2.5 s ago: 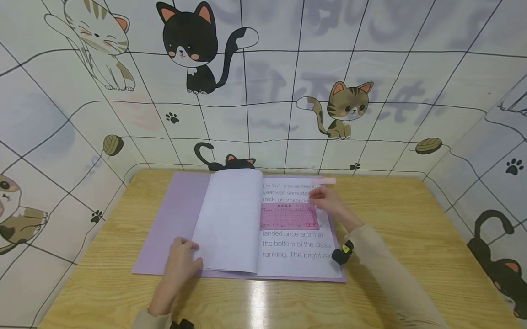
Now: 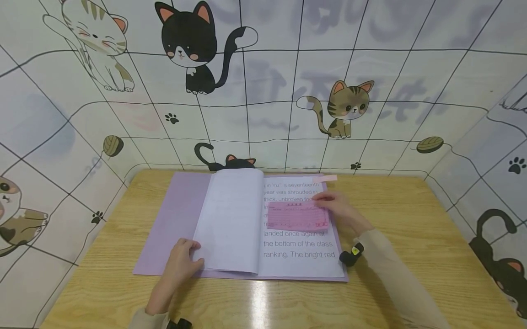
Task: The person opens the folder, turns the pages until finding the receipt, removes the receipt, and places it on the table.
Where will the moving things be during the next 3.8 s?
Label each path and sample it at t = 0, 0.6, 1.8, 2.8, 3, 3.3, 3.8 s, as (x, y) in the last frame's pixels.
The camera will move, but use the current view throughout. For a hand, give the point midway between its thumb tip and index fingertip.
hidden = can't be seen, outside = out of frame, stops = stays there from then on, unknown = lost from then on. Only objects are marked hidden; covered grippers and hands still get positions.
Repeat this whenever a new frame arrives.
pink paper receipt: (297, 217) (313, 213) (360, 222) (374, 232) (372, 231) (371, 230) hidden
right hand: (317, 202) (335, 200) (383, 211) (392, 218) (389, 216) (387, 216) unknown

